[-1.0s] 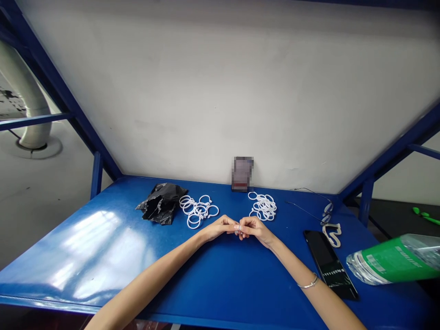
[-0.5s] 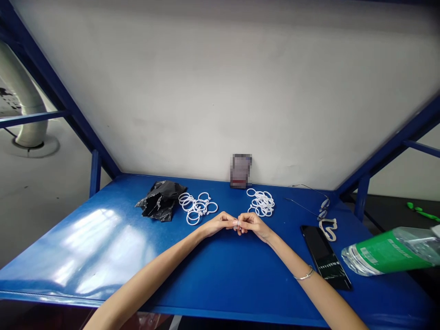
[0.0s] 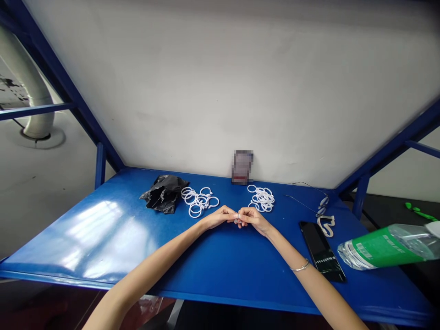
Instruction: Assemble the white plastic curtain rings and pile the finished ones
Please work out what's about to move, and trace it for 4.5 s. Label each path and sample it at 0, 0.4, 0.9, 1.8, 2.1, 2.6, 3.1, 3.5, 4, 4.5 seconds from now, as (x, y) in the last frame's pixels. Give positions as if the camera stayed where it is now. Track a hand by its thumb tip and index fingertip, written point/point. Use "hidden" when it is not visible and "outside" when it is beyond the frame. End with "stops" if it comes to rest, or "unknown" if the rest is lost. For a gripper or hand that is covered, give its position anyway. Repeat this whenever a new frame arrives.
white plastic curtain ring: (236, 217) (237, 217) (237, 216) (238, 214) (241, 212) (261, 196) hidden hidden hidden hidden
white plastic curtain ring: (213, 202) (213, 202) (213, 202) (213, 202) (213, 202) (219, 203) (225, 205) (231, 207) (234, 211) (233, 212)
left hand: (239, 215)/(239, 225) (239, 215)/(233, 224) (240, 213)/(237, 222) (240, 210)/(240, 220) (241, 208)/(242, 214) (225, 203)/(226, 197) (222, 205)/(228, 203) (235, 203)/(236, 203) stops
right hand: (238, 216)/(240, 221) (238, 215)/(240, 221) (239, 214)/(238, 216) (239, 211)/(242, 212) (241, 206)/(241, 208) (258, 195)/(256, 194) (261, 195)/(259, 190) (255, 198)/(251, 194) (240, 214)/(235, 207) (235, 215)/(235, 216)

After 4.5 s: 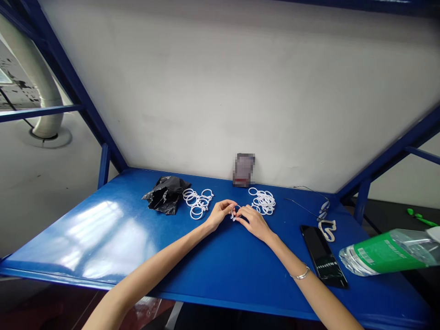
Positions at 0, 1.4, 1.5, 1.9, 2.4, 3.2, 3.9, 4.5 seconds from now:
white plastic curtain ring: (234, 214) (242, 215) (241, 215) (240, 212) (239, 210) (238, 212) (238, 213) (260, 201)
left hand: (235, 204)/(237, 205) (242, 215)/(239, 221) (242, 215)/(240, 220) (243, 214)/(243, 214) (246, 220)/(241, 208) (242, 216)/(240, 206) (243, 218)/(241, 209) (218, 199)/(220, 188)
right hand: (236, 218)/(236, 219) (243, 213)/(239, 214) (243, 213)/(240, 213) (243, 210)/(242, 211) (242, 209)/(240, 209) (244, 210)/(241, 209) (244, 210)/(242, 213) (257, 198)/(257, 198)

